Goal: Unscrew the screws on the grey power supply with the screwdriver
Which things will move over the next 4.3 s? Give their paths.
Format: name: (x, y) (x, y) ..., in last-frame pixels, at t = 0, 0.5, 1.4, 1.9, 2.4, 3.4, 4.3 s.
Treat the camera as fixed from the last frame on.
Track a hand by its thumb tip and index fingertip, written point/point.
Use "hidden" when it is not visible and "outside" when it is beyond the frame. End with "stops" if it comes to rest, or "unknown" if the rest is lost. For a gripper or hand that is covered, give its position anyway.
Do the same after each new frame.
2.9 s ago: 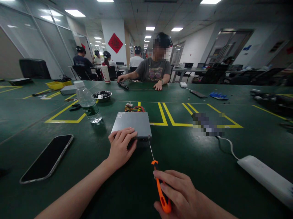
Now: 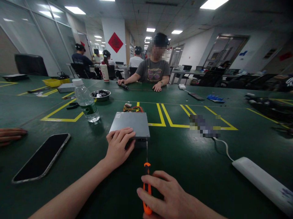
orange and black screwdriver: (147, 172) (147, 172) (153, 172) (158, 172) (156, 169) stops
right hand: (146, 216)/(140, 192) outside/(141, 192) (152, 195)/(147, 183) (160, 193)/(157, 176) (156, 192)/(154, 175) (153, 193)/(154, 174) (154, 194)/(155, 174)

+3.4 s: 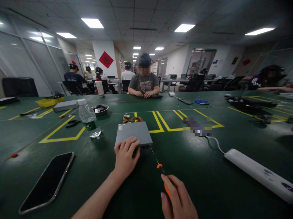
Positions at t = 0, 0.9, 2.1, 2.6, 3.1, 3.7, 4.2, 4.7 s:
orange and black screwdriver: (162, 171) (163, 171) (163, 171) (163, 172) (163, 171) (162, 171) (162, 175) (155, 172)
right hand: (164, 193)/(162, 176) (166, 191)/(163, 175) (165, 190)/(164, 175) (166, 188)/(165, 174) (165, 187)/(166, 175) (164, 186)/(165, 173) (165, 186)/(163, 175) (158, 182)/(155, 174)

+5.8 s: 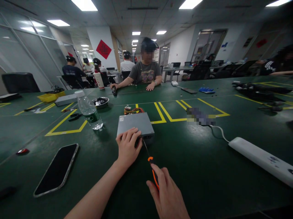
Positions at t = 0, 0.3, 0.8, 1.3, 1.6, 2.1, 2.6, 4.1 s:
right hand: (153, 180)/(152, 165) (154, 182)/(151, 164) (152, 183)/(149, 168) (149, 179)/(146, 169) (154, 177)/(150, 166) (154, 179)/(150, 165) (153, 179)/(151, 164) (151, 171)/(153, 163)

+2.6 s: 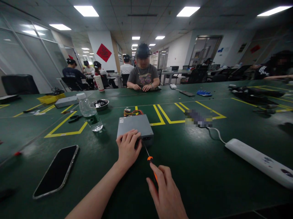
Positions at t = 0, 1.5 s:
right hand: (152, 179)/(150, 165) (151, 171)/(152, 164)

